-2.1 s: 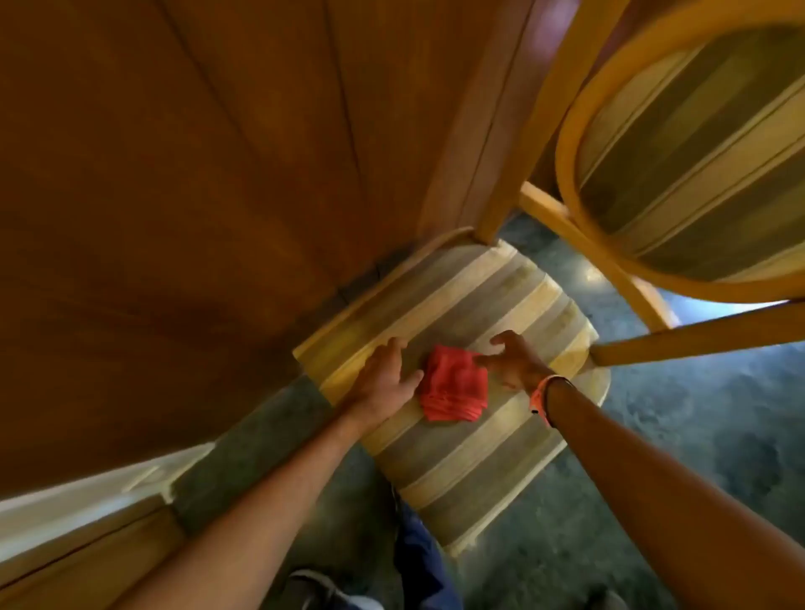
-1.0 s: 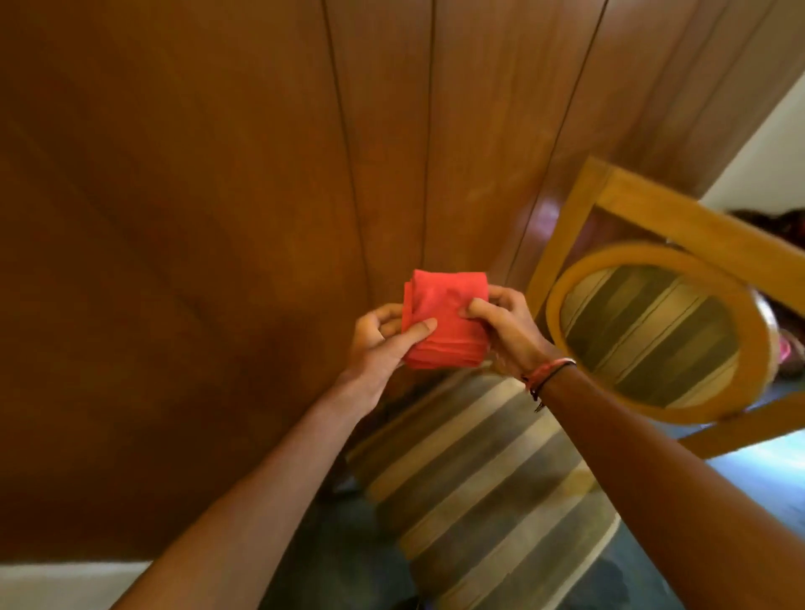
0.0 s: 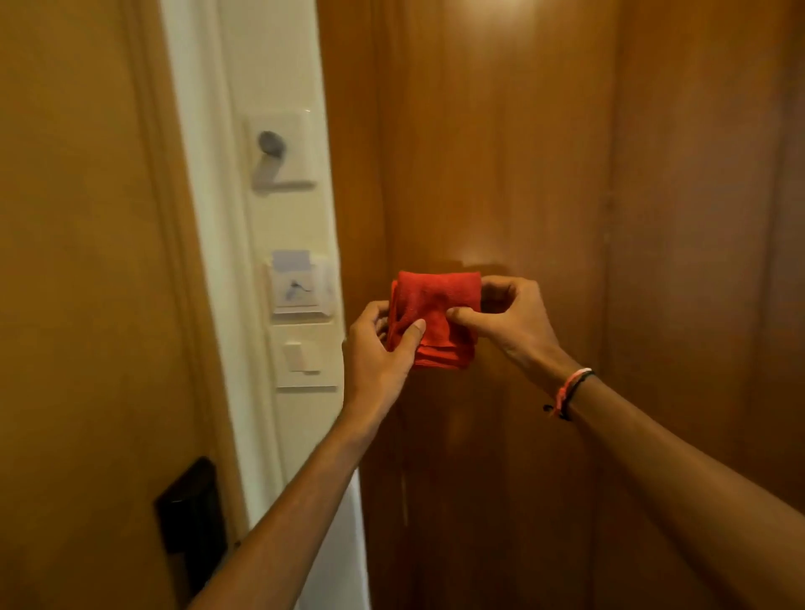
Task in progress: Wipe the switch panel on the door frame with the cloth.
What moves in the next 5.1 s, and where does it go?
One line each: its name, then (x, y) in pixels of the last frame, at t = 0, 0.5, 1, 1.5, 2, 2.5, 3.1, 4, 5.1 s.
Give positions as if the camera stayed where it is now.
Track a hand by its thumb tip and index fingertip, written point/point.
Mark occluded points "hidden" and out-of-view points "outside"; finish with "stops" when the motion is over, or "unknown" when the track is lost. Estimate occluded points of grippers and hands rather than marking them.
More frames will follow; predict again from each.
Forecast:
folded red cloth: (435, 318) (315, 305) (318, 304) (320, 309) (310, 299) (317, 300) (316, 313) (311, 307) (317, 303)
left hand: (424, 319)/(406, 302) (301, 303)/(295, 287) (344, 307)/(294, 274) (349, 314)/(317, 275) (333, 301)/(310, 263) (329, 297)/(306, 261) (333, 313)/(315, 273) (342, 310)/(324, 267) (341, 295)/(319, 255)
right hand: (453, 316)/(459, 299) (404, 249)/(420, 228) (522, 229)/(562, 174) (520, 228)/(562, 175) (520, 227)/(561, 176) (521, 227)/(561, 176) (520, 230)/(559, 177) (518, 232)/(559, 178) (521, 242)/(557, 186)

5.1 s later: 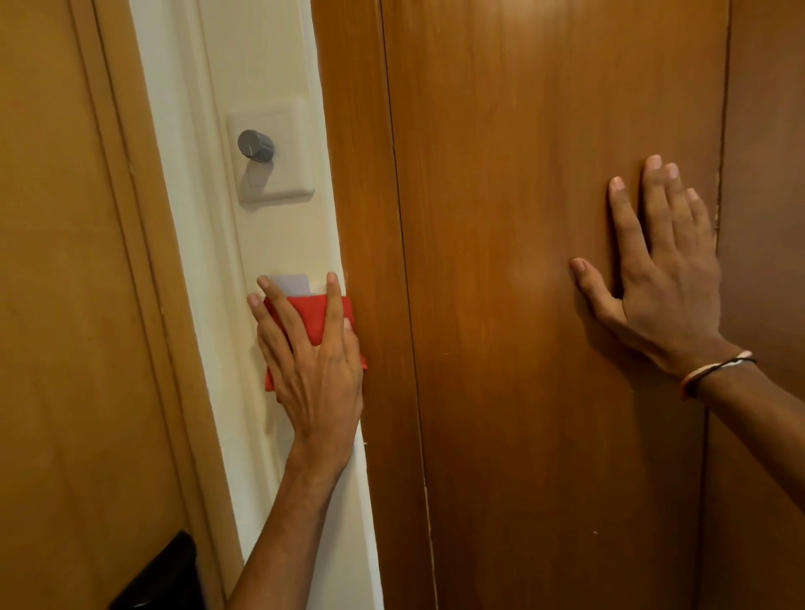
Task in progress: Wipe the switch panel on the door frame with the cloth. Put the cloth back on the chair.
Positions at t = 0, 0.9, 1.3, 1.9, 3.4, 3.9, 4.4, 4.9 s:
folded red cloth: (314, 340) (309, 358) (309, 369) (303, 359) (445, 352) outside outside outside
left hand: (346, 327)/(318, 279) (358, 347)/(340, 299) (347, 353)/(324, 305) (339, 337)/(301, 286) (420, 335)/(411, 314) (796, 419)/(793, 411) outside outside
right hand: (582, 253)/(633, 174) (582, 251)/(634, 174) (581, 251)/(632, 174) (575, 254)/(626, 180) (474, 327)/(472, 318) outside outside outside

